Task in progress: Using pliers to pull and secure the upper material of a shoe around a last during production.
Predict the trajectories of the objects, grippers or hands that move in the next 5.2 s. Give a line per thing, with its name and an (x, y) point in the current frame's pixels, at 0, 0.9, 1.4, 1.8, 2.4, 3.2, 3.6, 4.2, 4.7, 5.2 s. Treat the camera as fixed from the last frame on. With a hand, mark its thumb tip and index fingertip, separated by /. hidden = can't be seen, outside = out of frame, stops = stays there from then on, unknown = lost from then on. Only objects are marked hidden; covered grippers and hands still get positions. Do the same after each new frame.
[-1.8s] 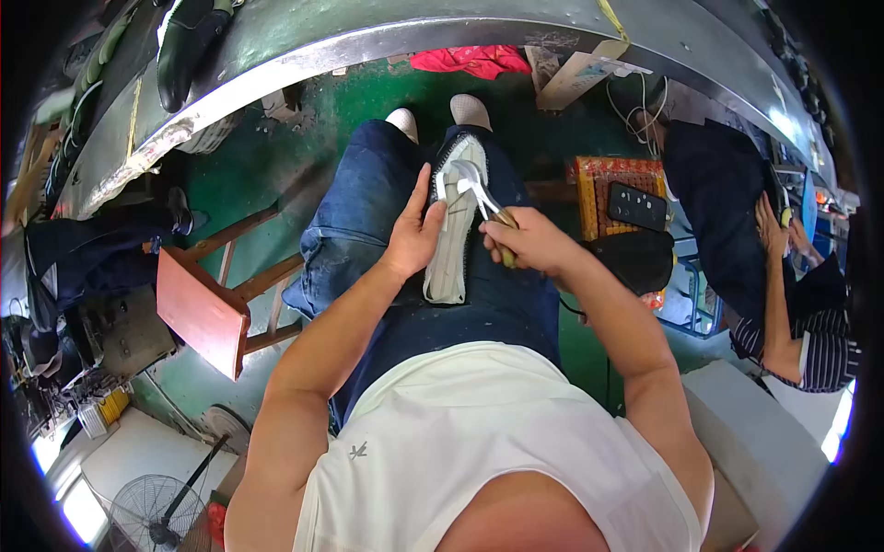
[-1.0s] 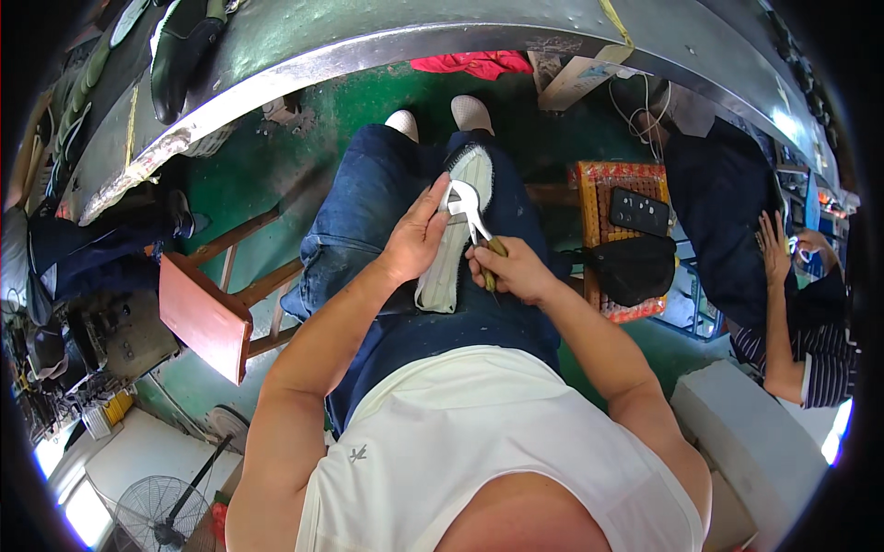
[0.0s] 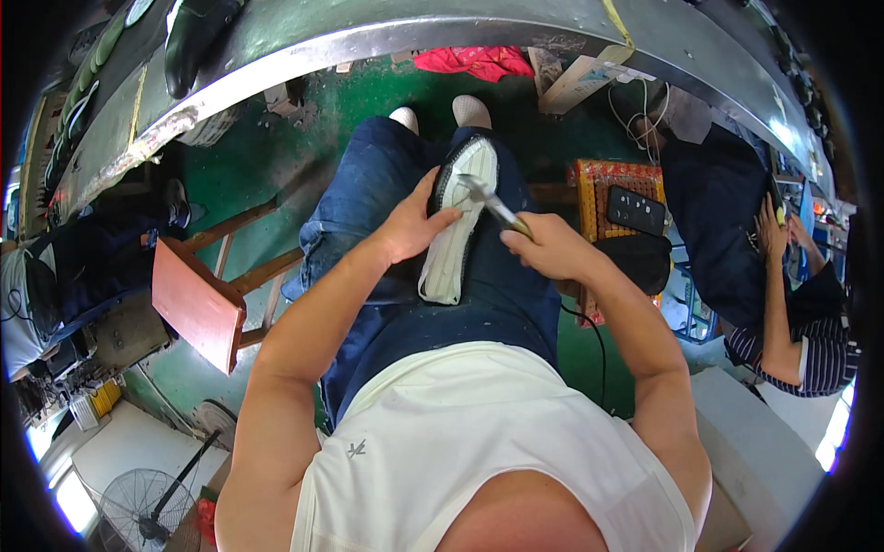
metal lasting pliers: (503, 211) (496, 275) (495, 243) (514, 237) (519, 230) (516, 223) (532, 217) (508, 213) (456, 197) (488, 294)
black shoe on green last: (457, 221) (467, 220) (461, 219) outside outside outside hidden hidden hidden hidden
black shoe on green last: (197, 39) (197, 39) (197, 39) (197, 39) (197, 39) (144, 69) (458, 214) (445, 206) (425, 219) (448, 182)
left hand: (455, 213)/(438, 167) (451, 259)/(432, 213) (448, 262)/(420, 202) (329, 9)/outside outside (100, 182)/(120, 124) (446, 246)/(423, 195) (463, 164)/(462, 116) (398, 172)/(398, 139) (430, 216)/(410, 149)
right hand: (502, 237)/(518, 243) (509, 298)/(524, 291) (504, 271)/(513, 269) (525, 246)/(512, 263) (531, 232)/(514, 251) (524, 232)/(510, 252) (538, 220)/(519, 239) (522, 256)/(514, 235) (462, 230)/(466, 218) (499, 261)/(493, 246)

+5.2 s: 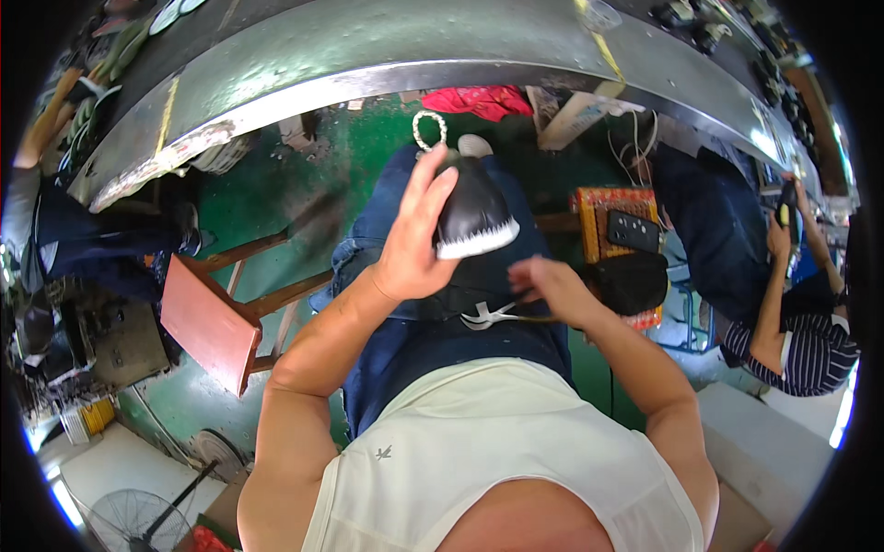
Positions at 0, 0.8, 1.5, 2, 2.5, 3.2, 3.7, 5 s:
metal lasting pliers: (506, 316) (506, 316) (506, 316) (506, 316) (506, 316) (518, 312) (533, 256) (496, 265)
black shoe on green last: (470, 207) (479, 247) (480, 223) (476, 239) (471, 229) (464, 188) (469, 241) (479, 238)
left hand: (462, 230)/(455, 166) (465, 238)/(440, 194) (493, 256)/(474, 189) (498, 269)/(477, 214) (493, 253)/(452, 193) (475, 207)/(452, 168) (451, 240)/(459, 240) (439, 223)/(448, 225)
right hand: (519, 273)/(511, 264) (505, 238)/(488, 257) (498, 199)/(491, 181) (493, 205)/(469, 182) (472, 183)/(461, 176) (535, 331)/(540, 300) (540, 296)/(531, 285) (516, 289)/(511, 264)

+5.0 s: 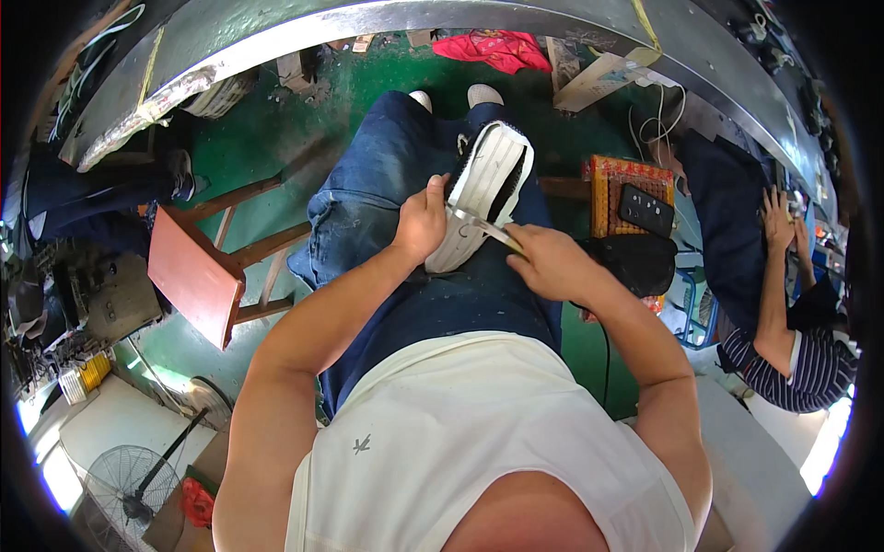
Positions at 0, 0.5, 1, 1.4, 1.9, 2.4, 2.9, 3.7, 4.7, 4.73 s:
metal lasting pliers: (493, 232) (532, 183) (501, 179) (542, 211) (548, 213) (519, 207) (503, 201) (521, 193) (520, 168) (520, 164)
left hand: (435, 178)/(446, 180) (463, 206)/(479, 169) (452, 217)/(436, 191) (440, 240)/(431, 163) (506, 134)/(485, 117) (469, 192)/(452, 201) (457, 163)/(477, 160) (482, 172)/(478, 157) (500, 181)/(476, 166) (500, 184)/(475, 167)
right hand: (514, 259)/(511, 231) (543, 217)/(548, 214) (511, 212)/(518, 214) (545, 232)/(537, 239) (541, 244)/(541, 239) (532, 239)/(537, 236) (511, 226)/(523, 224) (532, 212)/(523, 221) (532, 186)/(543, 204) (530, 187)/(542, 206)

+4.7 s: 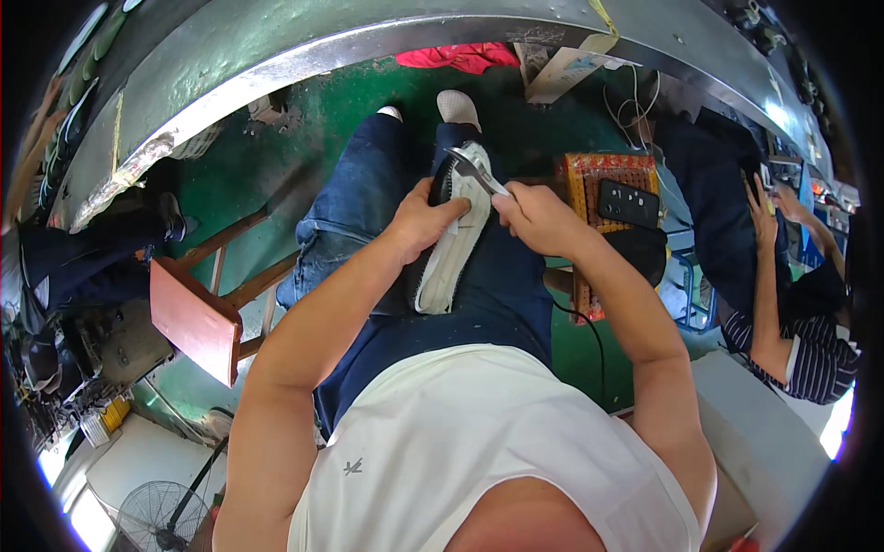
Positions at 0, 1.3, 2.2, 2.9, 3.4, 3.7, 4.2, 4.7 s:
metal lasting pliers: (482, 175) (458, 286) (515, 244) (496, 226) stops
black shoe on green last: (452, 228) (451, 221) (412, 217) outside outside outside stops
left hand: (464, 198)/(441, 182) (457, 229)/(428, 179) (388, 257)/(381, 203) outside outside unknown
right hand: (493, 200)/(510, 216) (494, 300)/(496, 292) (514, 277)/(525, 280) outside outside outside (392, 74)/outside (356, 37)/outside

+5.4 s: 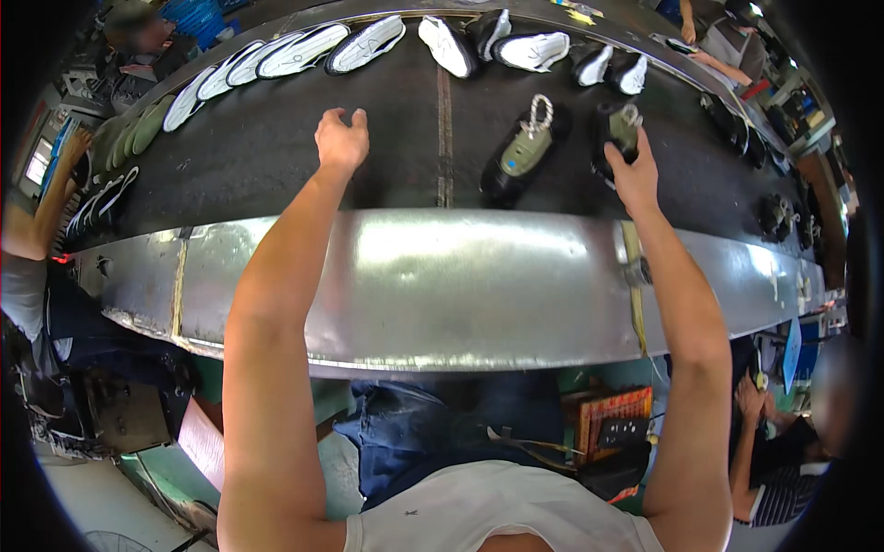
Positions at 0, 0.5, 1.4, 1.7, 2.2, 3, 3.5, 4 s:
metal lasting pliers: (522, 443) (522, 443) (522, 443) (522, 443) (522, 443) (522, 443) (529, 478) (443, 453)
black shoe on green last: (619, 141) (665, 201) stops
black shoe with white insole marked S: (447, 46) (447, 46) (417, 307) (467, 490) (475, 484) (473, 480) (438, 510) (411, 504)
black shoe with white insole marked S: (366, 44) (364, 43) (253, 293) stops
left hand: (359, 112)/(337, 112) (345, 53)/(314, 62) (345, 473)/(287, 374) (457, 511)/(446, 450) (471, 465)/(461, 450) (509, 442)/(502, 415) (431, 486)/(419, 446) (387, 472)/(383, 442)
right hand: (608, 148)/(632, 129) (477, 65)/(500, 67) (495, 417)/(485, 394) (514, 480)/(529, 434) (518, 444)/(518, 423) (526, 454)/(536, 444) (528, 534)/(523, 515) (438, 509)/(432, 506)

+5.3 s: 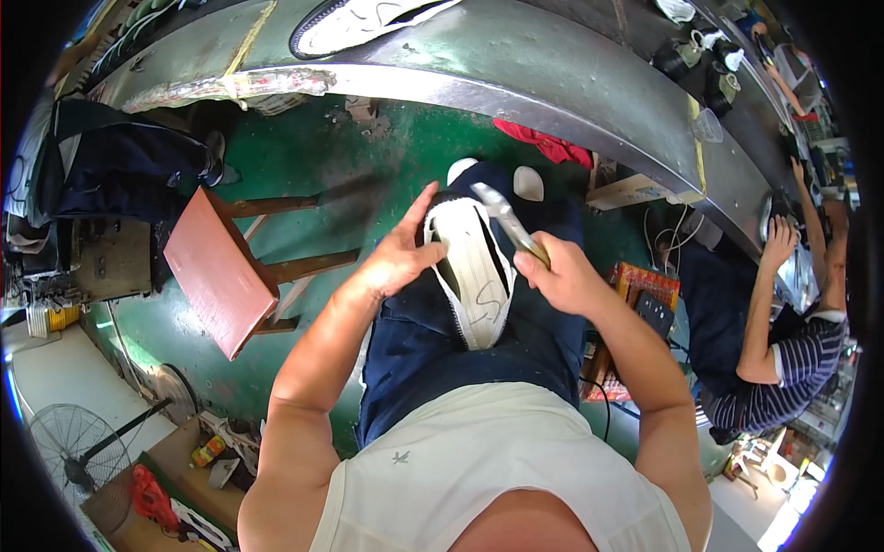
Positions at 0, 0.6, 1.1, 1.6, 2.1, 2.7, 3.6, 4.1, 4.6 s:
metal lasting pliers: (514, 228) (558, 292) (558, 322) (528, 317) (559, 285) (554, 268) (581, 315) (555, 299) (534, 298)
black shoe with white insole marked S: (471, 269) (525, 294) (536, 296) (528, 282) (534, 283) (534, 284) (546, 264) (539, 291) (526, 286)
left hand: (442, 245)/(438, 197) (509, 289)/(519, 273) (514, 336)/(506, 275) (506, 266)/(499, 263) (518, 291)/(532, 260) (518, 301)/(523, 266) (593, 231)/(571, 183) (521, 292)/(511, 277) (525, 263)/(520, 247)
right hand: (510, 260)/(528, 260) (542, 314)/(548, 302) (578, 350)/(576, 331) (547, 345)/(554, 330) (577, 305)/(581, 296) (565, 286)/(571, 289) (573, 339)/(571, 326) (576, 332)/(574, 305) (545, 323)/(549, 319)

